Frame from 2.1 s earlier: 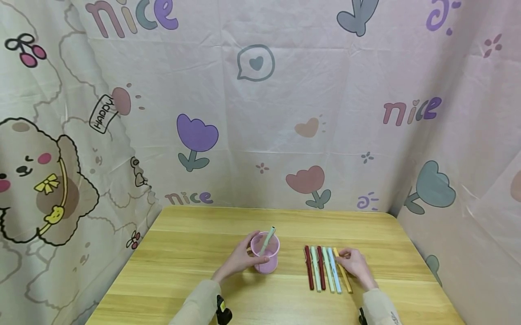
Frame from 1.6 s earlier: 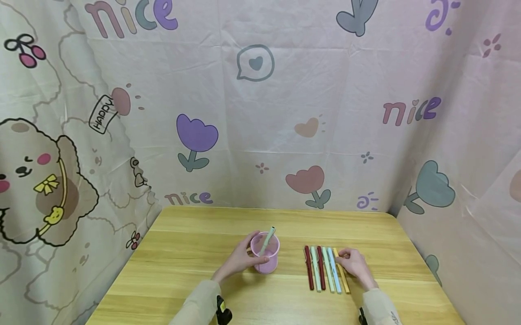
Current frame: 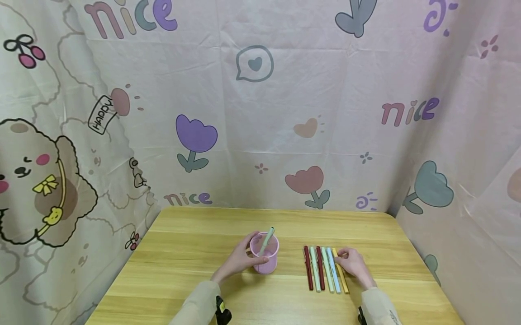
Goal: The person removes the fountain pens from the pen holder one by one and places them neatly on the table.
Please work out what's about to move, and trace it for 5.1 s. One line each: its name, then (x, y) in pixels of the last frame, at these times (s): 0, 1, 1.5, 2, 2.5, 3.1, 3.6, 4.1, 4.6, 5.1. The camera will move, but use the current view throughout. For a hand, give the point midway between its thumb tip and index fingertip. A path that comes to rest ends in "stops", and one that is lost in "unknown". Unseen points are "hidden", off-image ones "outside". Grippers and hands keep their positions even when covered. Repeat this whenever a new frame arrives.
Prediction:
right hand: (333, 260) (333, 252) (326, 246) (315, 242) (300, 241) (284, 240) (273, 238) (267, 236) stops

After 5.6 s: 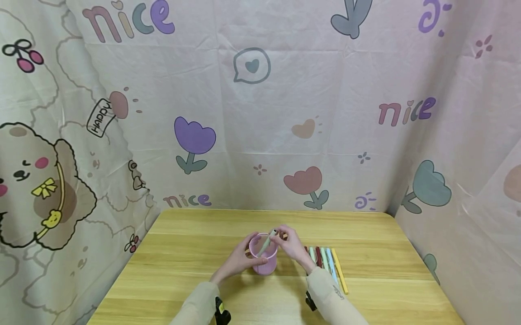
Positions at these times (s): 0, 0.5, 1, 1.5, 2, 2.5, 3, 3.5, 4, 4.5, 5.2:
pale green fountain pen: (265, 245) (268, 240) (279, 230) (295, 221) (317, 224) (340, 239) (351, 250) (351, 263) (349, 267) stops
right hand: (265, 238) (270, 232) (284, 224) (299, 218) (321, 216) (340, 225) (348, 237) (344, 252) (340, 258) stops

